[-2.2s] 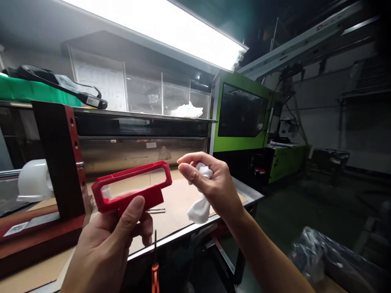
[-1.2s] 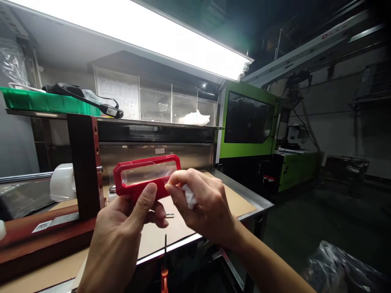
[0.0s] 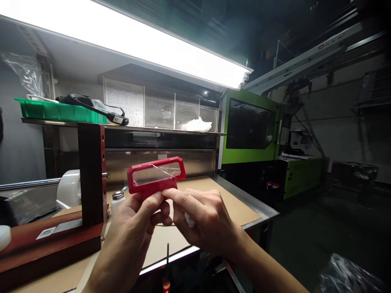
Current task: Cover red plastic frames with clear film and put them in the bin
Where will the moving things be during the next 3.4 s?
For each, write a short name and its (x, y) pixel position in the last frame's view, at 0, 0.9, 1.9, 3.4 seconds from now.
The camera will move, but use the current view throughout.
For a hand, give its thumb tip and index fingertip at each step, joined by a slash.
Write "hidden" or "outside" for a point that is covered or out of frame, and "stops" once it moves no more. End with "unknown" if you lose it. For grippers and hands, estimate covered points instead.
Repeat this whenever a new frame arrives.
red plastic frame with clear film: (156, 177) (154, 172) (148, 68) (125, 88)
white wiping cloth: (189, 219) (199, 207) (168, 174) (173, 159)
right hand: (176, 208)/(162, 197) (174, 154)/(175, 163) (161, 97)/(178, 119) (166, 144)/(142, 107)

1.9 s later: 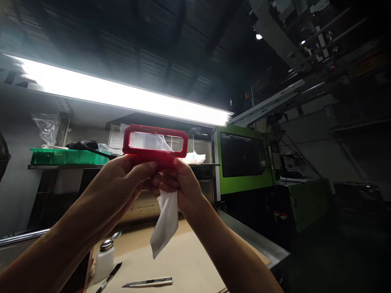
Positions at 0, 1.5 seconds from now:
red plastic frame with clear film: (155, 146) (140, 160)
white wiping cloth: (166, 220) (170, 207)
left hand: (164, 165)/(164, 165) (146, 166)/(146, 179)
right hand: (162, 159)/(174, 172) (165, 196)/(150, 170)

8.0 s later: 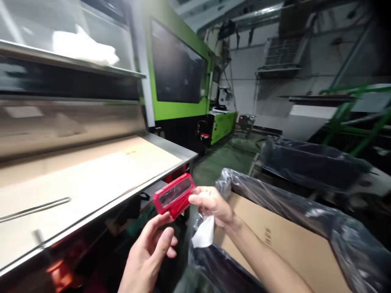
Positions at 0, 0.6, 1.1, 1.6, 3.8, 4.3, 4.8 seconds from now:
white wiping cloth: (204, 230) outside hidden hidden hidden hidden hidden

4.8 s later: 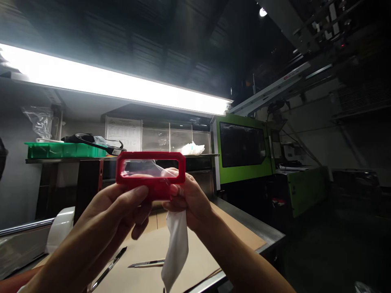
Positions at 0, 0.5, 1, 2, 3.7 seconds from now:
red plastic frame with clear film: (151, 172) (158, 132) (158, 136) (145, 163) (160, 223)
white wiping cloth: (176, 243) (174, 220) (174, 216) (177, 202) (185, 235)
left hand: (142, 188)/(147, 186) (166, 151)/(162, 169) (164, 158)/(170, 151) (146, 175)/(150, 173) (133, 228)/(138, 248)
right hand: (169, 173)/(173, 186) (177, 148)/(181, 167) (176, 148)/(181, 167) (156, 188)/(159, 189) (171, 235)/(169, 239)

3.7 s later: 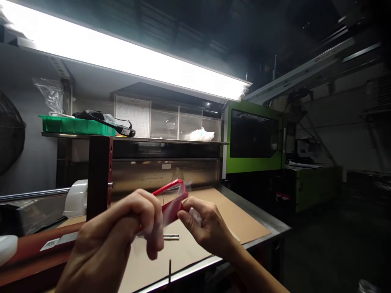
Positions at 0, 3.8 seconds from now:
red plastic frame with clear film: (170, 202) outside
white wiping cloth: (195, 216) outside
left hand: (143, 203)/(148, 225) outside
right hand: (180, 215)/(178, 219) outside

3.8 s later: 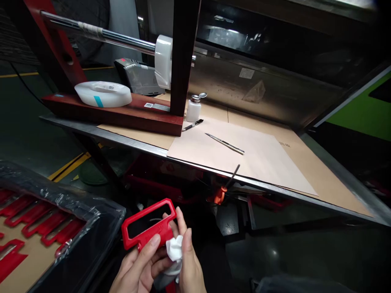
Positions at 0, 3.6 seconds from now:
white wiping cloth: (175, 250) (198, 94)
right hand: (192, 228)/(175, 210) (201, 100)/(199, 104)

